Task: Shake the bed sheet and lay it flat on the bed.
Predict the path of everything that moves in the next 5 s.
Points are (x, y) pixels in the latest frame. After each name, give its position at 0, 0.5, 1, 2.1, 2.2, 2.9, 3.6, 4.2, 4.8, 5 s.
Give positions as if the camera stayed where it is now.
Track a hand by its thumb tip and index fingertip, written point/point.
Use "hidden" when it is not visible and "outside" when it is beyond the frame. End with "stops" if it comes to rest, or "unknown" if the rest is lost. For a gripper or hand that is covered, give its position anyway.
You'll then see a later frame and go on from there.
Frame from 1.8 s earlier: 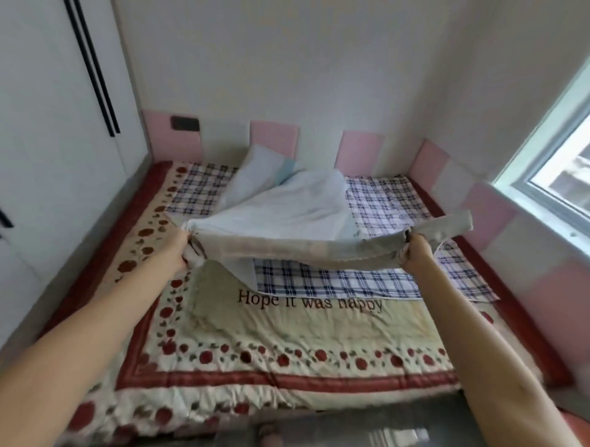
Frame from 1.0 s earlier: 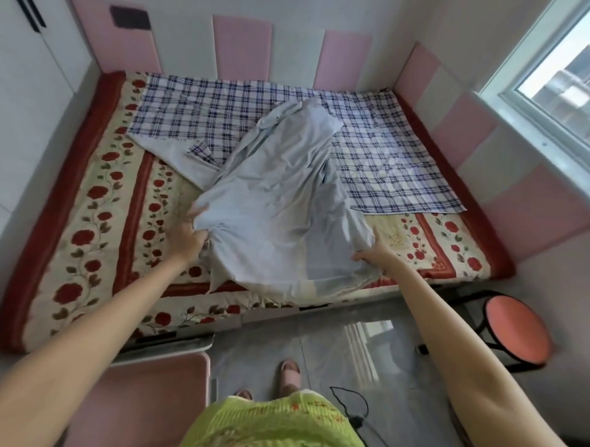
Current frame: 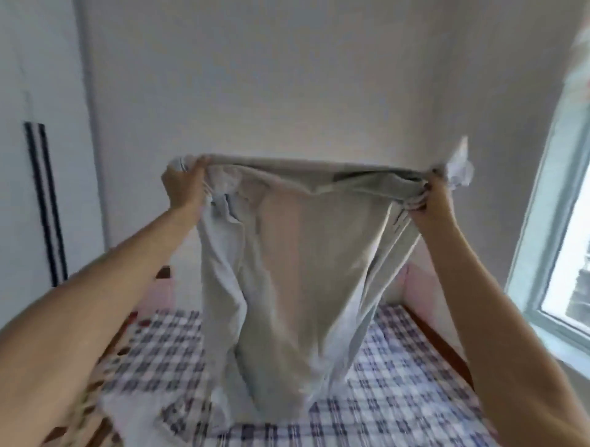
light blue striped bed sheet: (295, 277) (300, 294) outside outside outside outside outside outside outside outside
left hand: (202, 157)/(198, 175) (180, 228)/(157, 233) outside unknown
right hand: (412, 178)/(418, 179) (453, 235)/(455, 239) outside outside outside unknown

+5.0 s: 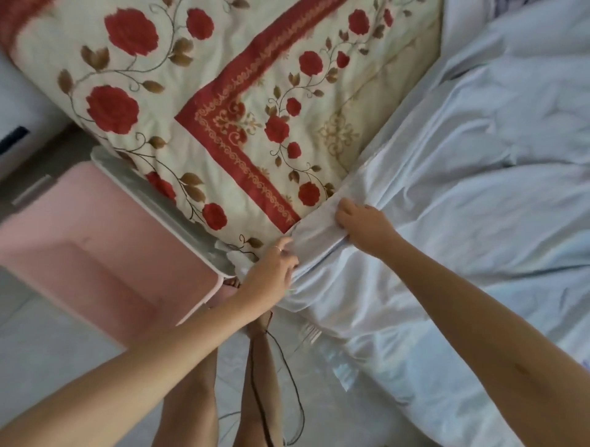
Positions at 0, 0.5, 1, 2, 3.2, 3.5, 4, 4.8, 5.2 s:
light blue striped bed sheet: (479, 203) (482, 205) (430, 188) (340, 198) (402, 186) (386, 175) (404, 180) (395, 175) (390, 176)
left hand: (291, 266)/(293, 266) (308, 250)/(287, 257) (234, 185)/(221, 202) (107, 204)/(125, 195) (233, 130)/(226, 143) (213, 122)/(208, 137) (211, 127)/(204, 136) (205, 121)/(196, 130) (222, 143)/(205, 122)
right hand: (353, 233)/(344, 221) (318, 217)/(308, 198) (264, 132)/(264, 136) (225, 142)/(213, 124) (351, 69)/(347, 75) (327, 52)/(327, 56) (366, 95)/(356, 85) (345, 55)/(349, 48) (311, 69)/(313, 60)

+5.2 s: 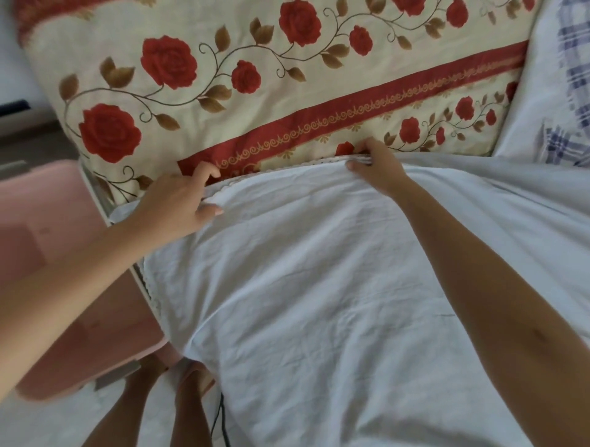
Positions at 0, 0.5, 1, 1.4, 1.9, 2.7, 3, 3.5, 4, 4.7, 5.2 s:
light blue striped bed sheet: (396, 304) (371, 318) (377, 330) (381, 359) (411, 389) outside outside outside outside outside outside
left hand: (221, 207)/(211, 179) (208, 197)/(194, 169) (159, 239)/(120, 239) (154, 222)/(124, 232) (214, 346)/(238, 320) outside outside outside outside outside outside
right hand: (347, 161)/(352, 151) (313, 169)/(321, 151) (218, 344)/(246, 331) (246, 346)/(252, 352) (241, 440)/(276, 381) outside outside outside outside outside outside

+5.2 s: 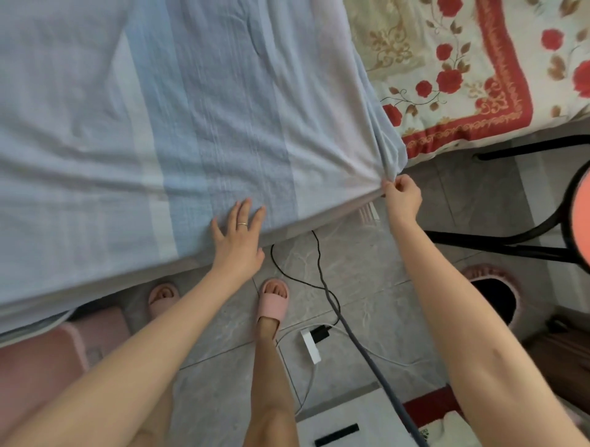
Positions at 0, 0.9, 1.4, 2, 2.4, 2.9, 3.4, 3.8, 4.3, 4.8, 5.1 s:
light blue striped bed sheet: (175, 120) (151, 118) (40, 115) outside outside outside outside outside outside outside outside
left hand: (258, 248)/(258, 206) (196, 251)/(185, 208) (80, 247)/(94, 228) outside outside outside outside outside outside outside outside
right hand: (390, 182)/(394, 191) (358, 192)/(346, 140) (118, 209)/(81, 190) outside outside outside outside outside outside outside outside

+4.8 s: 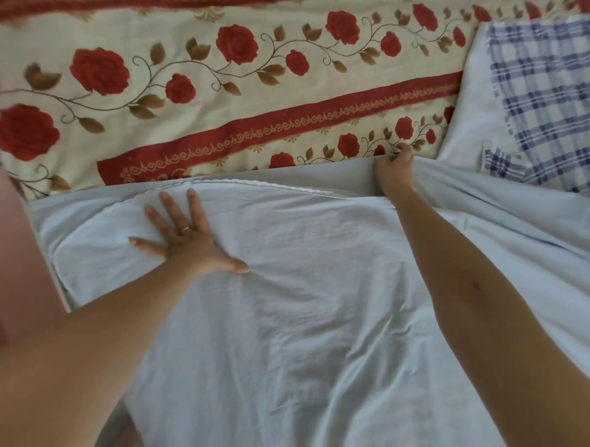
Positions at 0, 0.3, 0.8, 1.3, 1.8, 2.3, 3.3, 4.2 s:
light blue striped bed sheet: (369, 309) (375, 315) (367, 308) (367, 306) (349, 319) (374, 366) outside outside
left hand: (256, 270)/(181, 185) (256, 271)/(179, 186) (255, 270)/(180, 186) (255, 270)/(180, 187) (253, 272)/(182, 187) (245, 303)/(227, 262) outside outside
right hand: (381, 158)/(395, 148) (378, 210)/(381, 195) (392, 159)/(388, 161) (390, 158)/(377, 165) (269, 259)/(269, 216) (292, 383)/(294, 347) outside outside

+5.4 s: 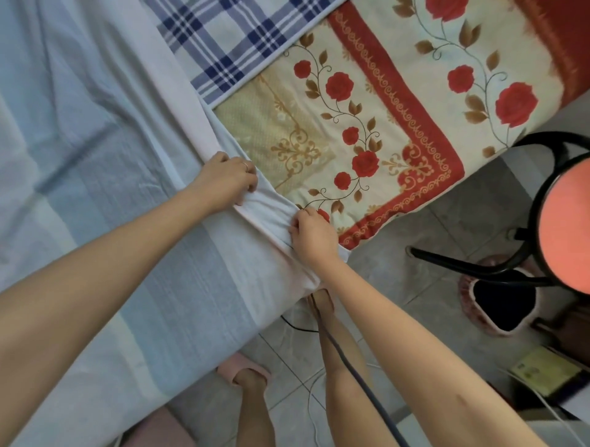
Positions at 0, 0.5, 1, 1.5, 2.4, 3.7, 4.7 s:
light blue striped bed sheet: (120, 212) (135, 178) (148, 174) (158, 197) (185, 226) (212, 238) (224, 250)
left hand: (239, 195)/(251, 183) (288, 147)/(289, 151) (299, 198)/(294, 184) (295, 157)/(308, 156) (318, 198)/(326, 201) (344, 267)/(360, 267) (338, 275)/(350, 282)
right hand: (297, 224)/(298, 226) (338, 196)/(336, 201) (312, 235)/(330, 232) (340, 257)/(355, 257) (351, 291)/(349, 282) (385, 319)/(385, 320) (388, 328)/(391, 338)

